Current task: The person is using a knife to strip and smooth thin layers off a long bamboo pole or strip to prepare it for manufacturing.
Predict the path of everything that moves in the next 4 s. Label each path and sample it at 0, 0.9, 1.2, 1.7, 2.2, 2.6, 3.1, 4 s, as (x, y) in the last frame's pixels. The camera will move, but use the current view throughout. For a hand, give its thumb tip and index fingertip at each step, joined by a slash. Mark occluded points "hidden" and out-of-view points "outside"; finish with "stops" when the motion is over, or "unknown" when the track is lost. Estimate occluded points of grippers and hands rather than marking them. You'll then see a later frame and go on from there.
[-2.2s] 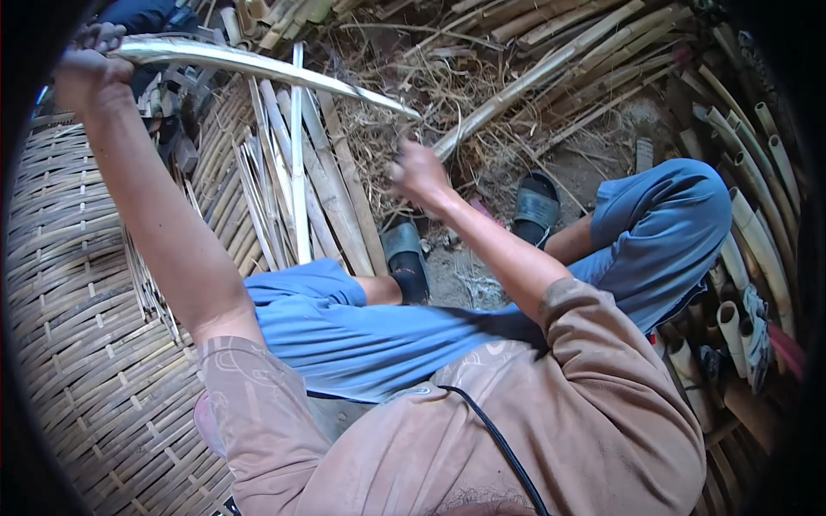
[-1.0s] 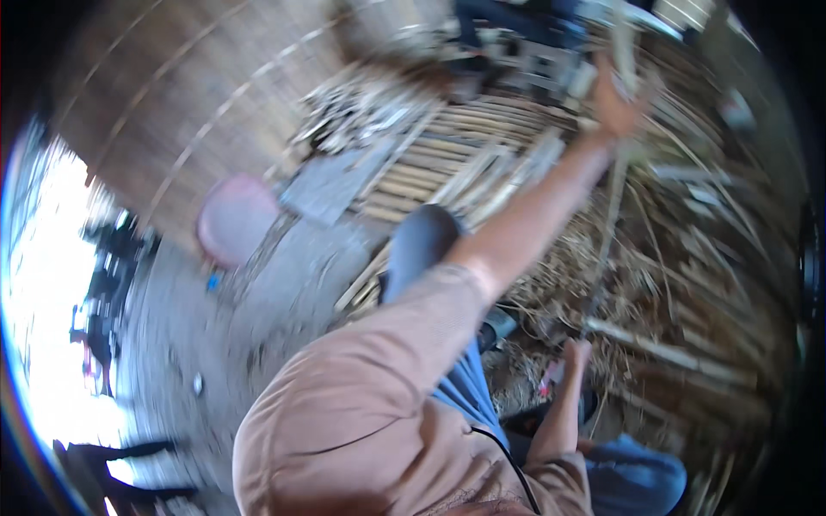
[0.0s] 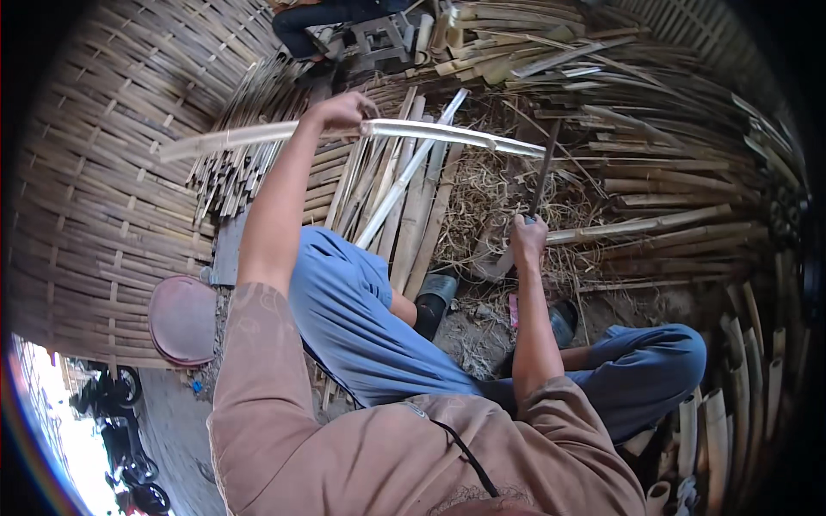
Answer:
long pale bamboo strip: (361, 128) (352, 61) (361, 61) (383, 42) (391, 54) (408, 46) (425, 64) (430, 68)
long knife with white handle: (537, 196) (484, 212) (492, 211) (428, 106) (433, 135) (445, 129) (445, 126) (496, 132)
left hand: (361, 131)/(377, 121) (375, 79)/(385, 77) (312, 23)/(297, 18) outside outside/(356, 0) outside outside outside
right hand: (517, 215)/(518, 218) (480, 236)/(483, 241) (485, 232)/(487, 237) (432, 165)/(436, 167) (437, 192)/(444, 194) (445, 177)/(447, 177) (446, 177)/(449, 176) (497, 176)/(496, 183)

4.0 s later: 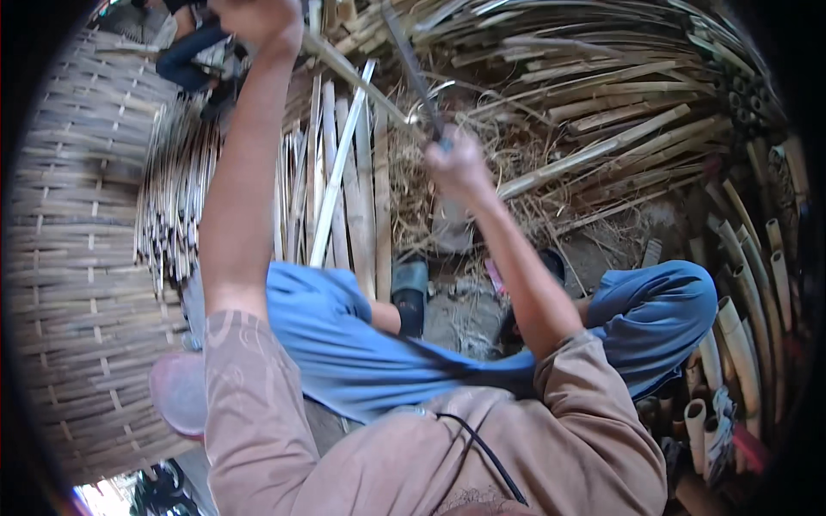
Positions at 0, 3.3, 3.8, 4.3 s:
long pale bamboo strip: (323, 52) hidden (370, 81) (360, 68)
long knife with white handle: (423, 97) (483, 174) (445, 166) (427, 129)
right hand: (439, 147)/(440, 155) (477, 190)/(478, 196) (438, 176)/(438, 190) (418, 152)/(425, 166)

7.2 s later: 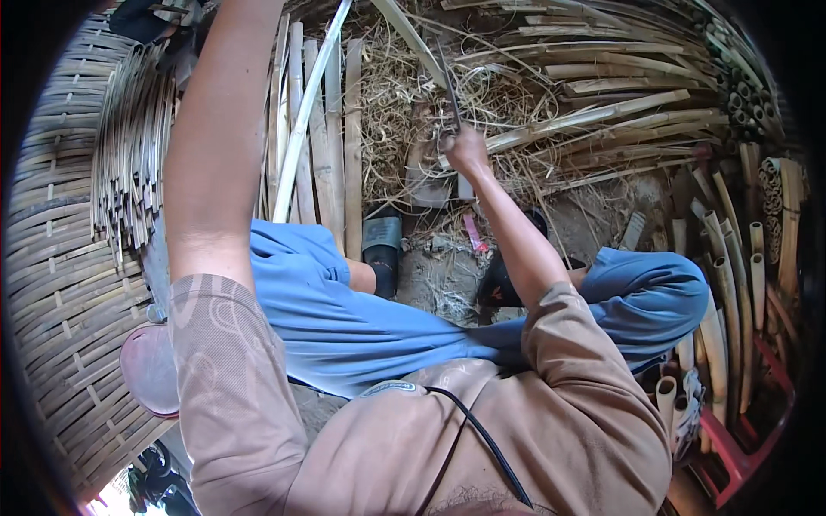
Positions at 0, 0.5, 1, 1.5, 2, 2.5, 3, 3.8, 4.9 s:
long pale bamboo strip: hidden hidden (309, 10) (263, 11) outside outside outside outside outside
long knife with white handle: (454, 110) (450, 120) (441, 127) (436, 123) (432, 113) (414, 83) (416, 66) outside (423, 86)
right hand: (447, 136)/(453, 134) (438, 134)/(445, 133) (425, 138)/(422, 142) (420, 123)/(419, 126) (419, 115)/(417, 118) (414, 88)/(414, 92) (415, 76)/(411, 81) (409, 10)/(391, 24) (425, 136)/(427, 132)

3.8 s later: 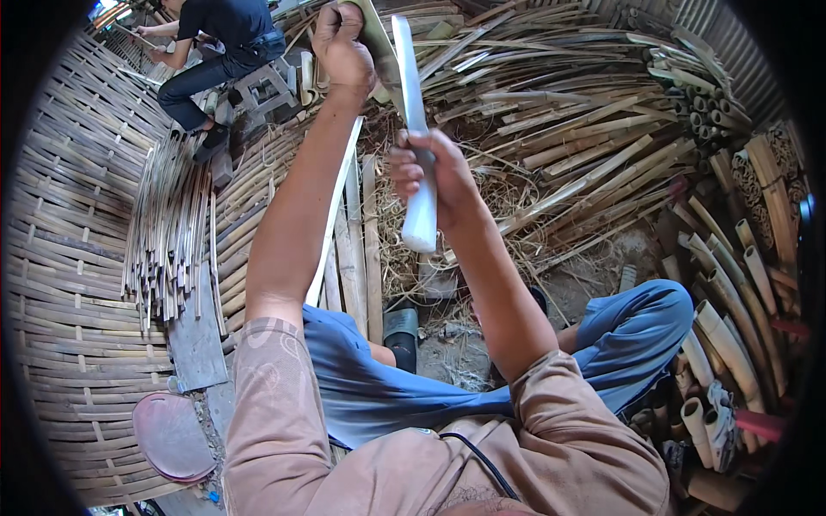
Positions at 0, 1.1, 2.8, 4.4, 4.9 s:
long pale bamboo strip: (379, 52) (335, 90) (368, 96) hidden hidden
long knife with white handle: (416, 123) (432, 189) (449, 204) (459, 234) (442, 197)
left hand: (346, 8)/(351, 12) (225, 43)/(260, 35) (304, 27)/(304, 22) unknown
right hand: (413, 134)/(404, 144) (437, 231)/(439, 227) (444, 233)/(448, 236) (466, 260)/(465, 261) (443, 227)/(444, 230)

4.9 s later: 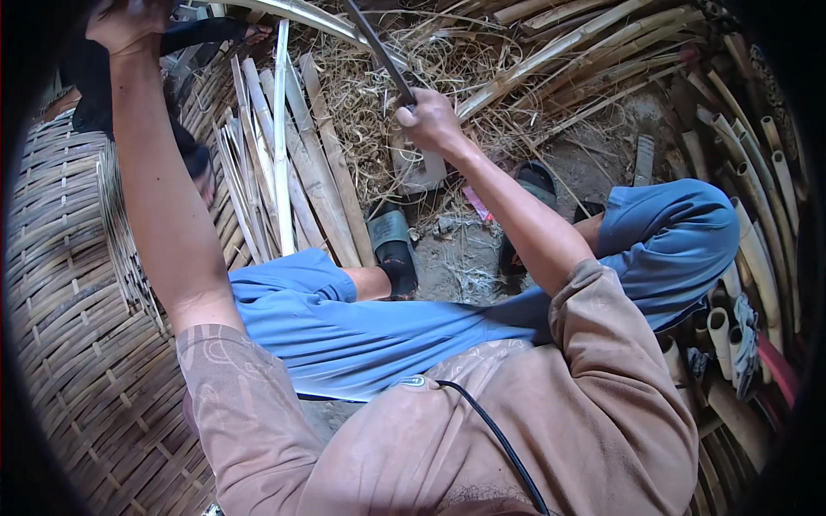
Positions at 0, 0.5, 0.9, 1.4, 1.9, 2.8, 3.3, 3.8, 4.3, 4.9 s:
long pale bamboo strip: hidden hidden (229, 12) (200, 25) (216, 24) (185, 39) (194, 13) outside outside hidden
long knife with white handle: (398, 80) (414, 78) (439, 95) (397, 86) (454, 97) (368, 88) (360, 74) (383, 67) (355, 45) outside
right hand: (408, 115)/(411, 118) (411, 113)/(417, 113) (436, 122)/(441, 122) (419, 130)/(422, 129) (438, 130)/(446, 130) (374, 96)/(375, 112) (367, 84)/(370, 106) (386, 78)/(383, 88) (351, 56)/(356, 69) outside

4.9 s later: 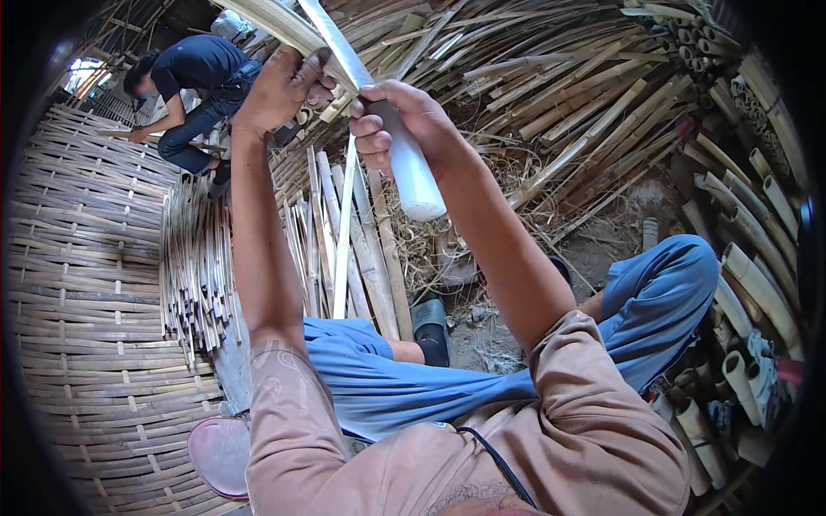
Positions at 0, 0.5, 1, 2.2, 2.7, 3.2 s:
long pale bamboo strip: (316, 49) (308, 42) (254, 37) (277, 68) (272, 88) (289, 97)
long knife with white handle: (368, 90) (354, 72) (324, 22) (475, 222) (457, 208) (379, 154)
left hand: (321, 53)/(326, 52) (324, 57)/(321, 57) (213, 12)/(222, 20) (213, 35)/(219, 35) (208, 31)/(214, 31) (206, 24)/(222, 32)
right hand: (374, 97)/(371, 112) (359, 77)/(356, 98) (318, 37)/(337, 48) (486, 240)/(495, 238) (460, 224)/(470, 228) (385, 181)/(391, 186)

